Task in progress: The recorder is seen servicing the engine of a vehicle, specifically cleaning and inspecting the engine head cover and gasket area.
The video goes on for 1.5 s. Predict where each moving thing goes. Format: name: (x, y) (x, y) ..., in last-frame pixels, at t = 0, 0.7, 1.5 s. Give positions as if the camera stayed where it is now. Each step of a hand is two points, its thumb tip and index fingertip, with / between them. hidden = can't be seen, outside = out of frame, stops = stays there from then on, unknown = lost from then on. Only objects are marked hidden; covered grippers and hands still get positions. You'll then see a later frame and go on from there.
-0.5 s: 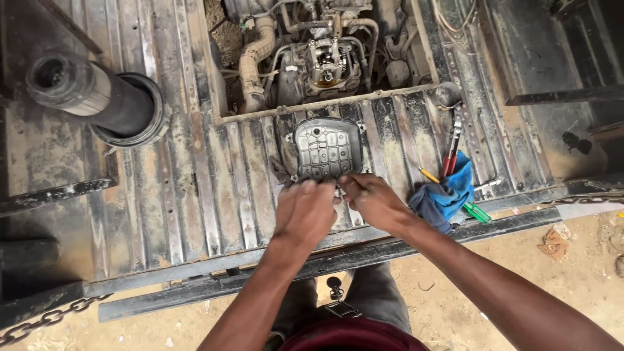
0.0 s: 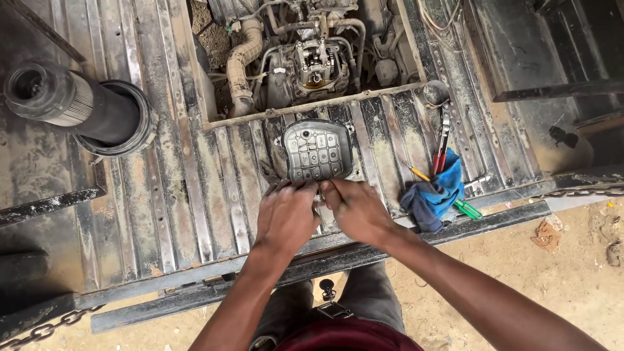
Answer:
gray metal engine head cover: (318, 152) (318, 152) (317, 135)
left hand: (314, 215)/(311, 197) (227, 213)/(228, 211) (266, 140)/(282, 153)
right hand: (329, 185)/(328, 206) (371, 196)/(374, 204) (354, 121)/(350, 126)

